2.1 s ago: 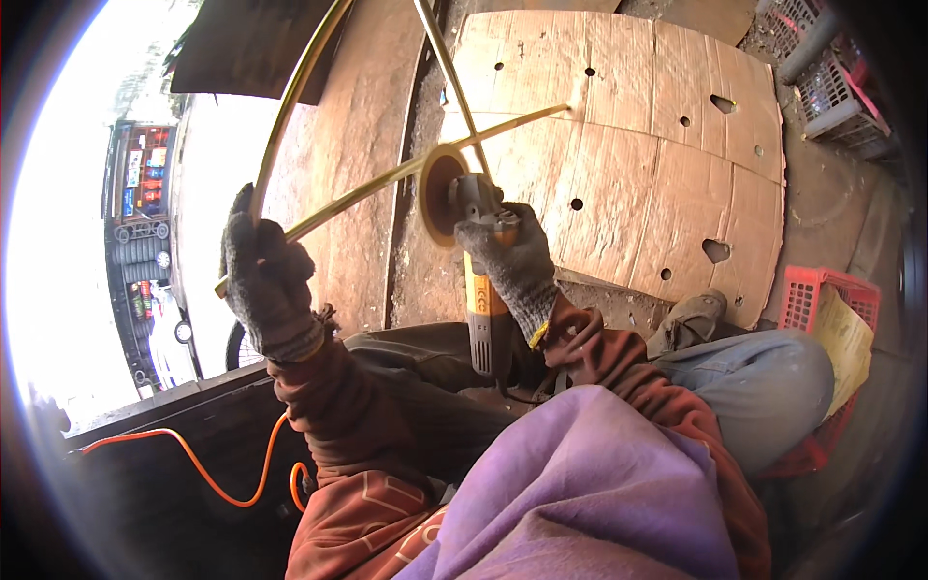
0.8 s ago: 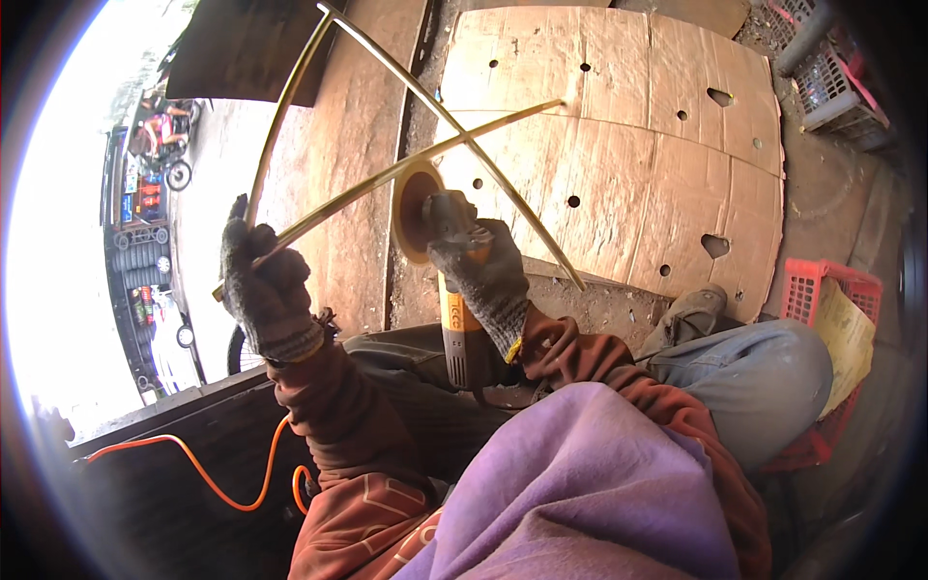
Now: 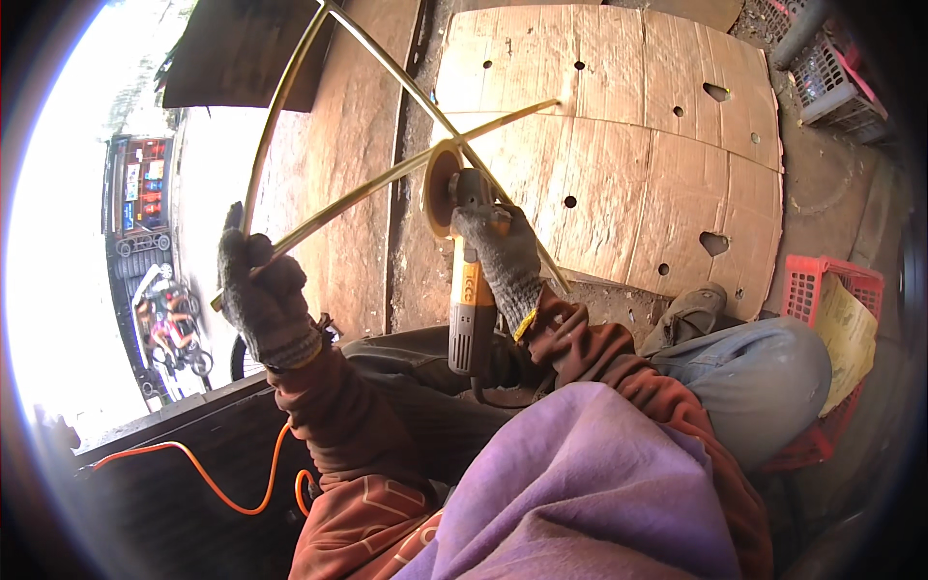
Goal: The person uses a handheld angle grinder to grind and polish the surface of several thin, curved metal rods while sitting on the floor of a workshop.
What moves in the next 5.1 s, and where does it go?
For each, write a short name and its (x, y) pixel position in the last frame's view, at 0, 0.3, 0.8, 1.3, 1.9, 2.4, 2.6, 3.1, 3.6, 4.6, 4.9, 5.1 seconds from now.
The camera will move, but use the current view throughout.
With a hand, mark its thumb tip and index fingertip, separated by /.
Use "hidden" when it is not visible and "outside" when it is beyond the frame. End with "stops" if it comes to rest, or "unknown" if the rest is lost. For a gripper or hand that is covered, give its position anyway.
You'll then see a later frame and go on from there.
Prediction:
orange angle grinder: (470, 258) (470, 256) (479, 254) (459, 286) (458, 283) (466, 276) (475, 269) (459, 283) (456, 286) (482, 276) (503, 265) (515, 256)
left hand: (229, 237)/(240, 207) (231, 240)/(243, 207) (229, 241)/(244, 203) (234, 243)/(252, 208) (238, 241)/(252, 213) (238, 248)/(255, 214) (239, 250)/(254, 215) (242, 253)/(262, 228) (255, 265)/(272, 244) (265, 281)/(291, 282) (263, 286)/(288, 285) (257, 282)/(284, 281)
right hand: (468, 212)/(472, 202) (464, 212)/(468, 204) (468, 211)/(474, 205) (433, 257)/(458, 225) (434, 267)/(460, 233) (441, 257)/(465, 224) (447, 249)/(471, 220) (429, 272)/(455, 229) (430, 280)/(456, 230) (456, 274)/(476, 234) (479, 261)/(489, 223) (500, 236)/(496, 220)

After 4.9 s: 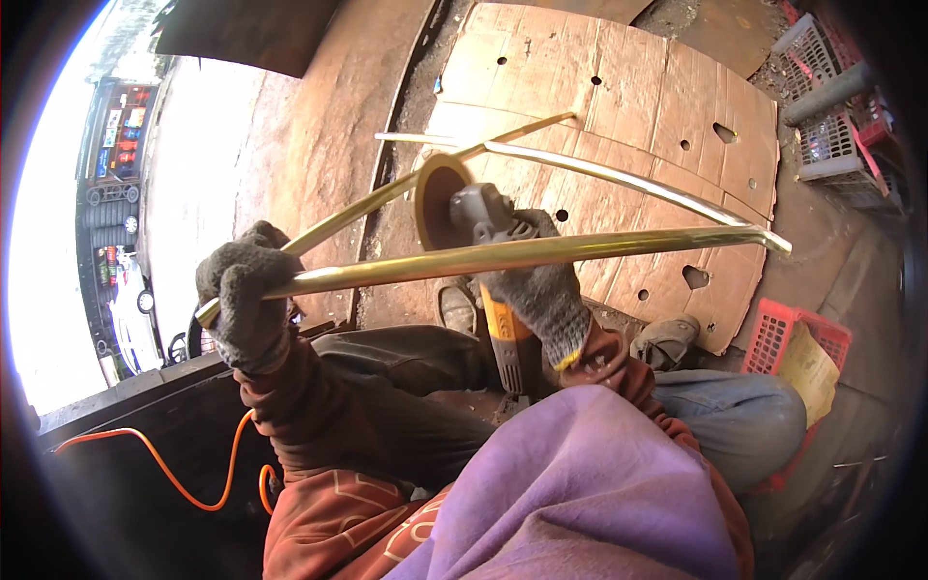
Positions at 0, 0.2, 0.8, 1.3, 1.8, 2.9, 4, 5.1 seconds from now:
orange angle grinder: (497, 275) (507, 267) (508, 258) (509, 263) (459, 295) (445, 292) (464, 273) (473, 272)
brass-colored crossed metal rod frame: (486, 145) (485, 145) (454, 150) (386, 215) (408, 198) (455, 160) (458, 155) (466, 163)
left hand: (246, 278)/(273, 279) (238, 273)/(268, 272) (240, 256)/(269, 252) (239, 220)/(278, 211) (208, 186)/(257, 170) (208, 227)/(218, 198) (211, 224)/(216, 193) (195, 236)/(228, 208)
right hand: (473, 268)/(489, 231) (494, 244)/(494, 227) (491, 236)/(504, 218) (497, 229)/(516, 204) (455, 253)/(476, 215) (412, 282)/(444, 235) (449, 234)/(473, 217) (460, 232)/(484, 221)

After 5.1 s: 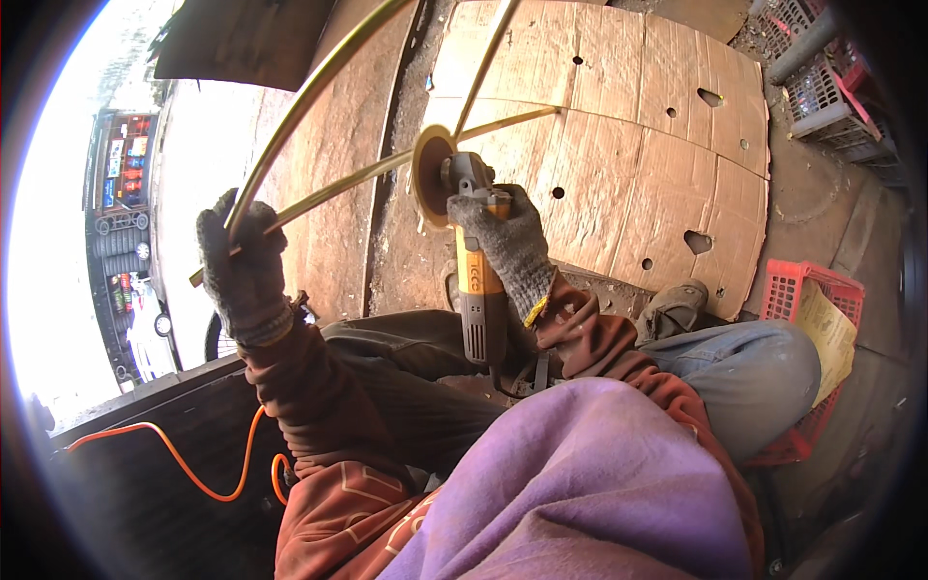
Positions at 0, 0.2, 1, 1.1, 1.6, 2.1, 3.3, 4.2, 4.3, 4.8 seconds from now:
orange angle grinder: (473, 244) (477, 241) (484, 252) (458, 259) (488, 246) (464, 256) (460, 261) (456, 256) (436, 274) (444, 270)
left hand: (206, 219)/(236, 194) (199, 226)/(225, 226) (203, 222)/(240, 233) (200, 223)/(235, 235) (200, 222)/(235, 243) (209, 216)/(222, 223) (201, 215)/(228, 241) (213, 202)/(238, 188) (211, 204)/(236, 183) (230, 201)/(241, 190)
right hand: (455, 203)/(480, 196) (454, 204)/(479, 196) (461, 219)/(465, 201) (446, 234)/(462, 206) (473, 220)/(464, 198) (441, 232)/(466, 207) (433, 238)/(458, 214) (424, 239)/(450, 203) (412, 254)/(437, 208) (414, 250)/(443, 216)

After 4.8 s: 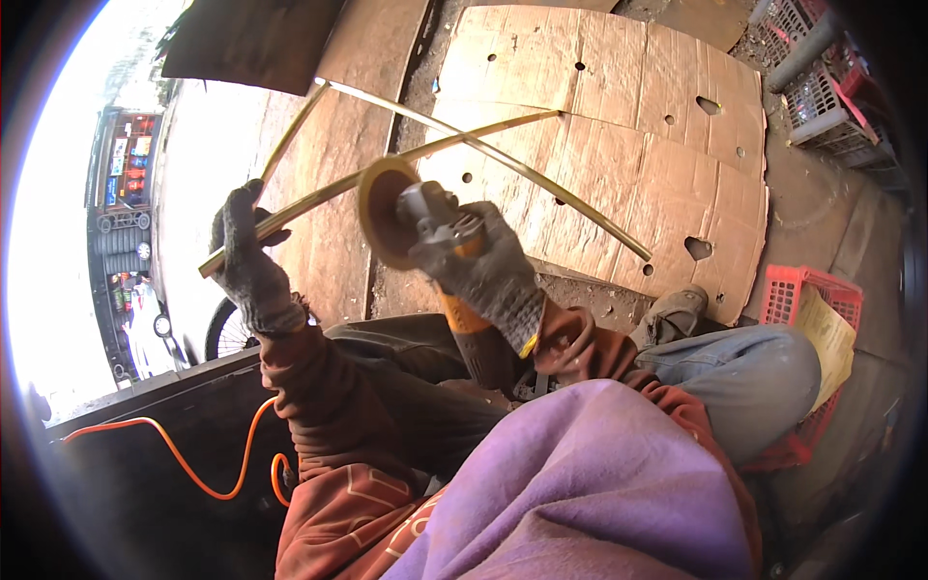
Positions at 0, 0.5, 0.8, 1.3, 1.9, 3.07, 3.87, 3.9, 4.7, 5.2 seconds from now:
orange angle grinder: (451, 271) (462, 257) (451, 287) (449, 305) (443, 291) (668, 280) (624, 299) (625, 298) (437, 304) (440, 297)
brass-colored crossed metal rod frame: (465, 136) (462, 134) (467, 133) (434, 165) (424, 172) (400, 234) (410, 250) (410, 239) (393, 185) (393, 194)
left hand: (241, 197)/(252, 187) (251, 198)/(256, 193) (231, 194)/(263, 187) (213, 210)/(228, 200) (219, 230)/(233, 228) (250, 133)/(314, 104) (177, 214)/(175, 165) (176, 186)/(168, 149) (195, 170)/(200, 151) (185, 219)/(190, 181)
right hand: (422, 250)/(450, 218) (438, 227)/(462, 202) (417, 284)/(443, 228) (414, 298)/(440, 247) (408, 272)/(438, 240) (721, 215)/(686, 193) (662, 237)/(637, 224) (662, 244)/(645, 222) (403, 288)/(439, 245) (412, 275)/(438, 243)

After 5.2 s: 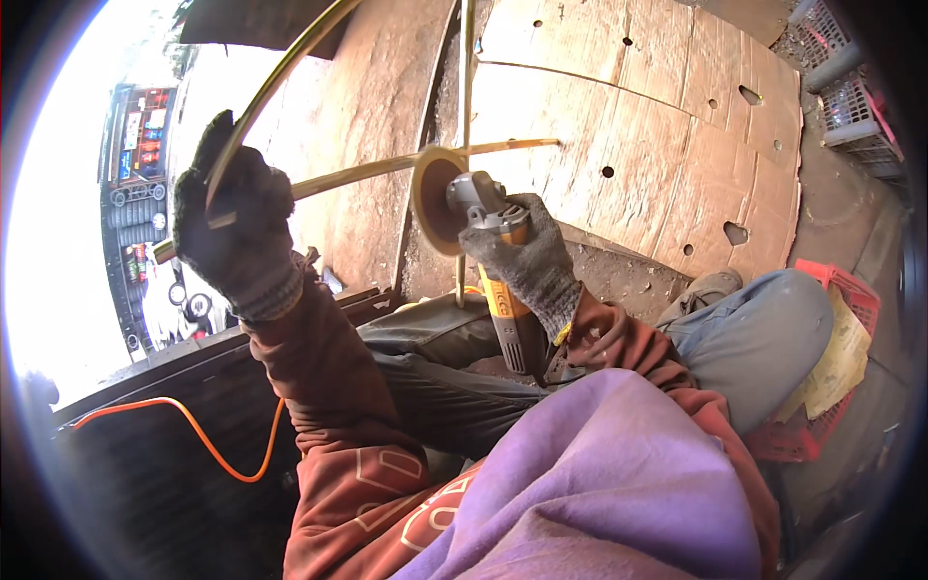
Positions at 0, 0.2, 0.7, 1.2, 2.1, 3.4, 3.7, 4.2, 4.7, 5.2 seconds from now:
orange angle grinder: (493, 261) (499, 260) (505, 258) (510, 264) (493, 277) (507, 278) (496, 277) (512, 274) (513, 278) (509, 281)
brass-colored crossed metal rod frame: (464, 149) (472, 152) (484, 149) (491, 163) (486, 171) (480, 166) (477, 171) (483, 170) (473, 166) (482, 184)
left hand: (226, 169)/(232, 129) (218, 177)/(239, 125) (269, 140)/(249, 106) (246, 197)/(250, 164) (296, 206)/(245, 198) (279, 187)/(258, 199) (270, 212)/(267, 225) (275, 189)/(261, 210) (261, 209)/(268, 217) (232, 269)/(272, 261)
right hand: (467, 238)/(491, 206) (471, 239)/(494, 205) (476, 230)/(497, 205) (487, 234)/(510, 215) (470, 253)/(491, 215) (480, 256)/(498, 226) (475, 259)/(493, 222) (490, 241)/(507, 220) (487, 243)/(503, 223) (487, 248)/(499, 216)

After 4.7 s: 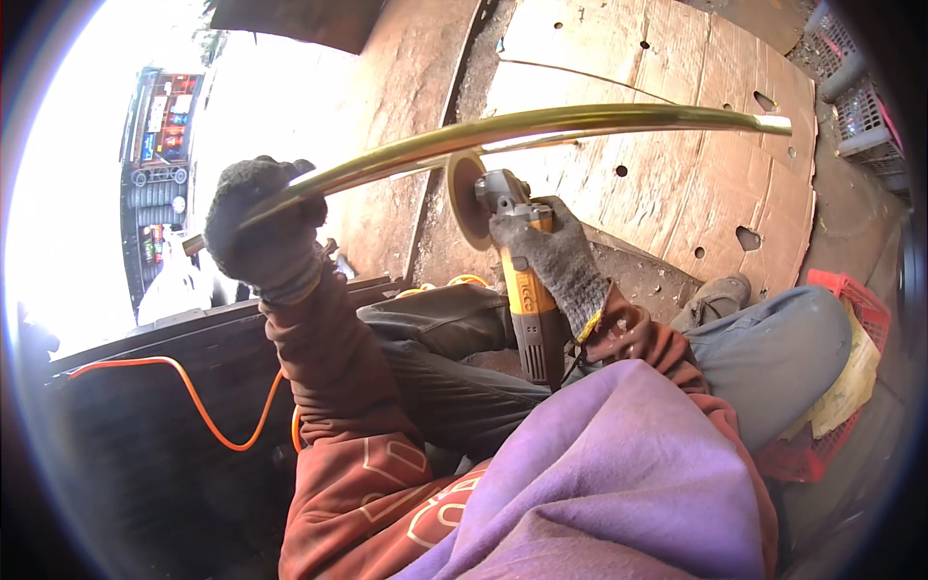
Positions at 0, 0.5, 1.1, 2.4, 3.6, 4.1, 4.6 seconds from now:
orange angle grinder: (518, 264) (513, 268) (507, 275) (493, 277) (507, 252) (492, 268) (501, 253)
brass-colored crossed metal rod frame: (478, 146) (484, 160) (483, 156) (487, 151) (481, 149) (480, 129) (494, 127)
left hand: (275, 174)/(281, 184) (242, 225)/(280, 220) (274, 217)/(282, 208) (239, 205)/(264, 209) (202, 185)/(251, 146) (238, 151)/(258, 141) (253, 175)/(281, 164)
right hand: (492, 227)/(511, 211) (493, 232)/(506, 203) (494, 233)/(511, 213) (469, 242)/(482, 218) (482, 222)/(503, 204) (462, 249)/(488, 209) (474, 227)/(495, 202)

